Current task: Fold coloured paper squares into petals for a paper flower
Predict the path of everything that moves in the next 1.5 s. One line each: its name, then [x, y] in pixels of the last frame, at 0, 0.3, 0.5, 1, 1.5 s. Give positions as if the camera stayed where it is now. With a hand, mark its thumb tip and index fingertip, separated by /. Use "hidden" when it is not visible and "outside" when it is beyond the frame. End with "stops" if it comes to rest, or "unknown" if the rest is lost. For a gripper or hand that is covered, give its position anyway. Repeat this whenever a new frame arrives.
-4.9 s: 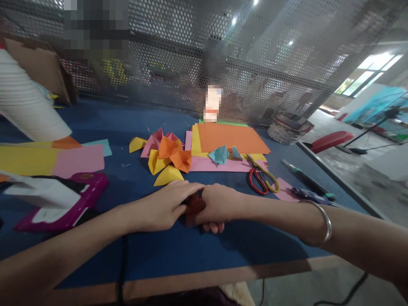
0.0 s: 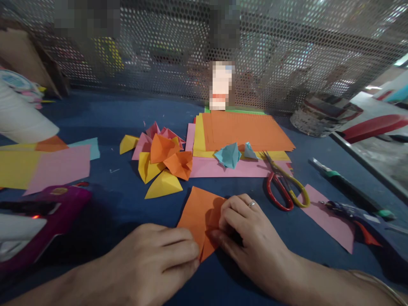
left hand: [193, 275]/[206, 272] [186, 269]/[209, 267] [191, 266]/[215, 258] [198, 273]/[211, 268] [200, 268]/[212, 264]
right hand: [217, 227]/[226, 235] [217, 227]/[225, 234] [219, 228]/[227, 236] [219, 226]/[224, 233] [220, 234]/[226, 224]

